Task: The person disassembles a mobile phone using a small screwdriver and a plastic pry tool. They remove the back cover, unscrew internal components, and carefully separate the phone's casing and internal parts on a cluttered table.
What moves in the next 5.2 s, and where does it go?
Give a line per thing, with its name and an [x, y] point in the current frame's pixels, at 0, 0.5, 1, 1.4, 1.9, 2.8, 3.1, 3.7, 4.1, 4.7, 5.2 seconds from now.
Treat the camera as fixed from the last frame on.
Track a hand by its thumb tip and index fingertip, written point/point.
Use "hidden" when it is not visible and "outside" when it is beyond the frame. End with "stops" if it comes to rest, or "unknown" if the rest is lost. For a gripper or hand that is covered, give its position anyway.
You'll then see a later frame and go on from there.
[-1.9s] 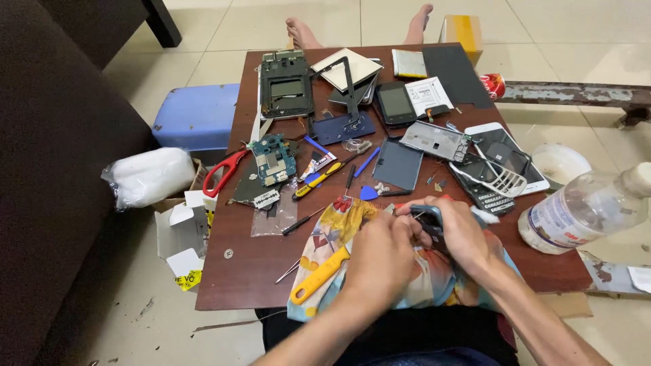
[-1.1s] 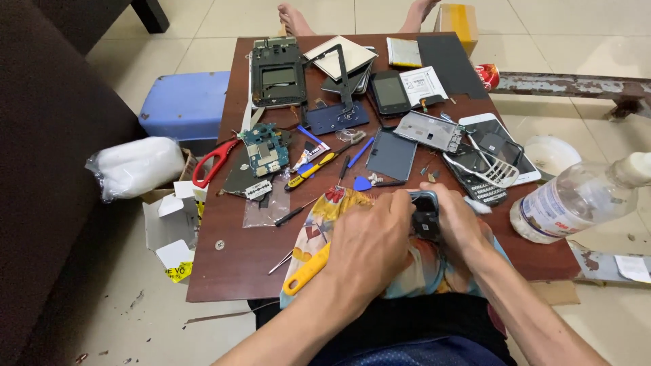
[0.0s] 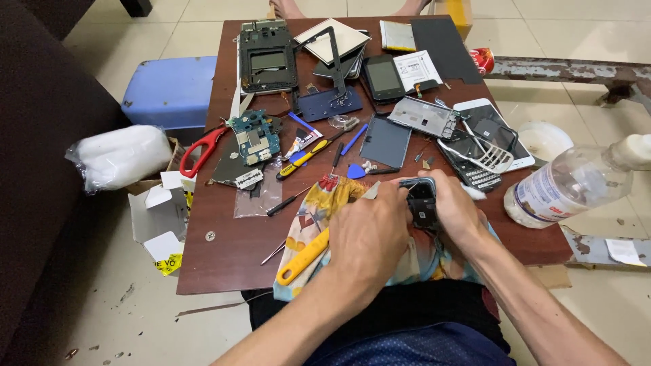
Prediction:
small black screwdriver: [409, 189] [400, 193] [403, 191] [403, 191] [402, 192] [403, 189] [403, 190] [400, 190] [394, 189] [390, 193] hidden
left hand: [407, 195]/[388, 212] [397, 205]/[386, 203] [395, 190]/[410, 223] [399, 200]/[386, 210] [395, 204]/[386, 199] [396, 199]/[386, 200] [397, 189]/[384, 210] [391, 188]/[379, 209] [386, 199]/[382, 198] [382, 195]/[373, 208] [382, 193]/[377, 220]
right hand: [422, 175]/[409, 196] [406, 177]/[392, 199] [422, 185]/[410, 186] [420, 179]/[408, 188] [412, 172]/[402, 191] [417, 175]/[404, 187] [423, 178]/[404, 193] [422, 173]/[388, 191] [406, 168]/[394, 196] [415, 173]/[382, 191] [447, 161]/[423, 177]

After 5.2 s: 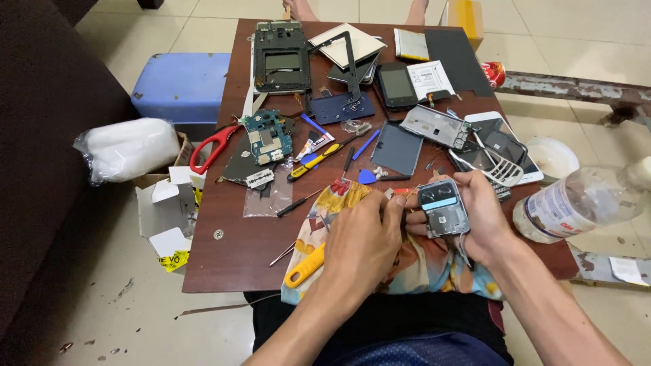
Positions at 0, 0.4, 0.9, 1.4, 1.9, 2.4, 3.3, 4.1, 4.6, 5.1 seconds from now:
small blue-grey phone body: [442, 208] [448, 212] [447, 212] [447, 212] [445, 212] [438, 214] [429, 216] [427, 217] [441, 213] [441, 214]
small black screwdriver: hidden hidden hidden hidden [418, 193] hidden hidden [394, 207] [397, 202] [399, 198]
left hand: [399, 199]/[391, 225] [419, 200]/[403, 210] [425, 193]/[407, 203] [422, 197]/[404, 203] [414, 198]/[403, 204] [401, 207]/[401, 219] [386, 223]/[376, 217] [381, 204]/[383, 217] [381, 208]/[381, 213] [386, 210]/[387, 219]
right hand: [460, 170]/[435, 185] [455, 177]/[430, 186] [452, 177]/[426, 183] [448, 176]/[425, 183] [445, 177]/[419, 187] [437, 178]/[415, 190] [429, 184]/[409, 197] [430, 184]/[418, 199] [449, 179]/[424, 193] [450, 183]/[422, 194]

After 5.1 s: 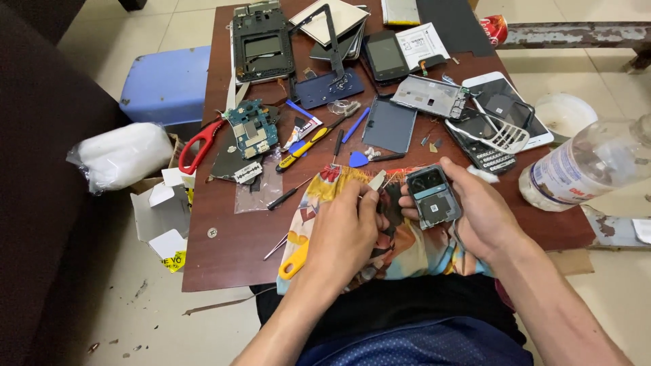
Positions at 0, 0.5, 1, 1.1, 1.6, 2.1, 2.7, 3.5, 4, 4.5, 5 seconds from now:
small blue-grey phone body: [433, 196] [428, 203] [421, 207] [421, 207] [421, 207] [421, 207] [421, 207] [421, 207] [421, 207] [421, 207] hidden
small black screwdriver: [387, 183] [369, 200] [378, 183] [385, 183] [419, 182] [460, 193] hidden hidden hidden hidden hidden
small black screwdriver: [285, 196] [285, 196] [285, 196] [286, 193] [294, 175] [314, 165] [337, 155] [349, 154] [337, 147] [332, 157] [327, 167]
small black screwdriver: [387, 157] [387, 157] [387, 157] [387, 157] [387, 157] [387, 157] [391, 158] [388, 162] [383, 166] [349, 160] [370, 157]
left hand: [373, 197]/[377, 206] [383, 203]/[383, 208] [347, 190]/[348, 184] [316, 186]/[314, 179] [292, 182]/[293, 177] [338, 200]/[339, 197] [343, 168]/[329, 169] [379, 153]/[379, 149] [346, 154]/[337, 146] [347, 184]/[343, 177] [321, 165]/[315, 160]
right hand: [445, 161]/[417, 175] [422, 181]/[428, 158] [415, 177]/[410, 176] [418, 172]/[414, 174] [449, 150]/[439, 155] [458, 150]/[446, 160] [394, 165]/[390, 154] [400, 165]/[392, 168] [384, 167]/[382, 171] [353, 146]/[344, 149] [371, 145]/[367, 154]

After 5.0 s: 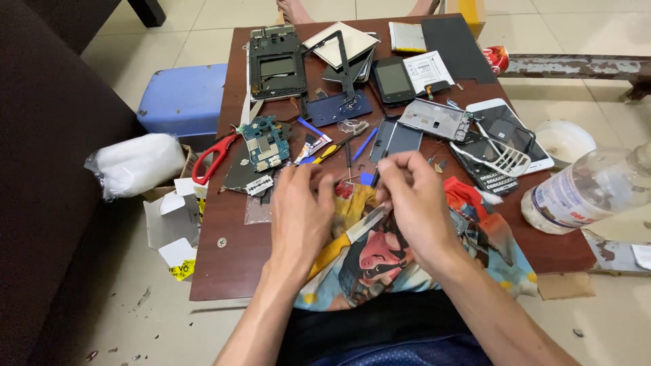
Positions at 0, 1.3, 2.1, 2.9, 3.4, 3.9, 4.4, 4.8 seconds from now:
small blue-grey phone body: hidden [470, 183] [441, 206] [437, 207] [437, 208] [434, 209] [432, 213] [431, 214]
small black screwdriver: [377, 173] [362, 208] [400, 195] [399, 200] [403, 198] [406, 196] [402, 205] [404, 202]
left hand: [330, 180]/[324, 175] [367, 210]/[369, 204] [391, 194]/[405, 216] [395, 201]/[413, 215] [401, 198]/[394, 214] [423, 246]/[392, 224] [384, 203]/[403, 226] [398, 221]/[388, 219]
right hand: [379, 162]/[374, 170] [457, 180]/[453, 164] [448, 166]/[411, 182] [439, 170]/[403, 184] [438, 172]/[402, 183] [432, 175]/[403, 182] [428, 180]/[400, 190] [427, 182]/[392, 191]

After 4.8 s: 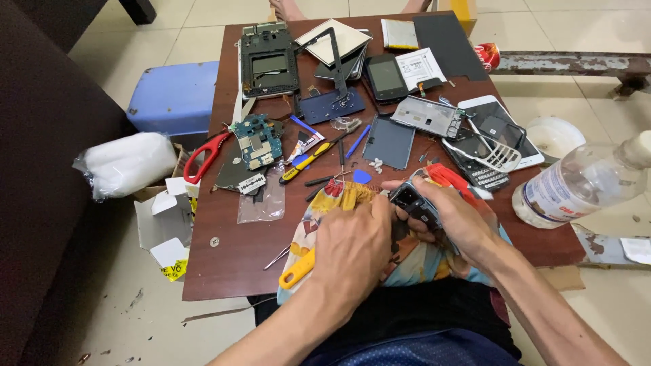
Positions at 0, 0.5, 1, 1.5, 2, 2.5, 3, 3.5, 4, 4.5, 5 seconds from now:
small blue-grey phone body: [417, 207] [420, 209] [425, 202] [430, 193] [433, 189] stops
small black screwdriver: [393, 197] [394, 205] hidden hidden hidden hidden hidden [414, 218] [414, 220] [414, 221] hidden
left hand: [387, 216]/[377, 215] [384, 204]/[394, 219] [401, 203]/[395, 221] [417, 217]/[415, 215] [441, 222]/[428, 227] [442, 221]/[426, 225] [434, 223]/[416, 235] [423, 224]/[419, 240] [428, 235]/[419, 233] [426, 221]/[422, 241] [430, 220]/[413, 228]
right hand: [416, 177]/[382, 187] [423, 176]/[392, 182] [441, 167]/[405, 180] [448, 166]/[407, 163] [453, 163]/[415, 156] [453, 164]/[415, 156] [455, 163]/[416, 149] [452, 170]/[412, 152] [457, 168]/[420, 152] stops

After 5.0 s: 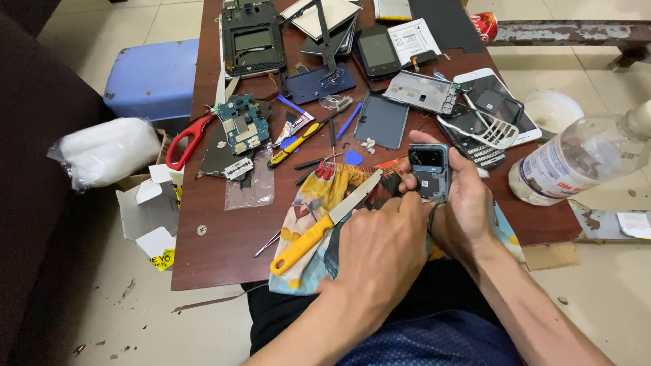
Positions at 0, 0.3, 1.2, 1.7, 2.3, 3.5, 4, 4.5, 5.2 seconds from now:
small black screwdriver: [332, 136] [332, 136] [332, 136] [332, 136] [332, 136] [333, 137] [370, 161] [420, 193] [424, 198]
small black screwdriver: hidden hidden [422, 208] hidden hidden [329, 188] stops
left hand: [425, 206]/[407, 214] [426, 203]/[406, 225] [418, 217]/[405, 203] [426, 205]/[404, 197] [328, 170]/[316, 172] [319, 127]/[335, 136] [358, 156]/[364, 159] [416, 196]/[418, 204] [420, 207]/[409, 209]
right hand: [452, 150]/[411, 133] [452, 150]/[412, 133] [453, 150]/[416, 131] [453, 150]/[417, 131] [457, 149]/[424, 130] [467, 147]/[429, 130] [466, 147]/[430, 132] [465, 152]/[425, 128] [461, 156]/[421, 129]

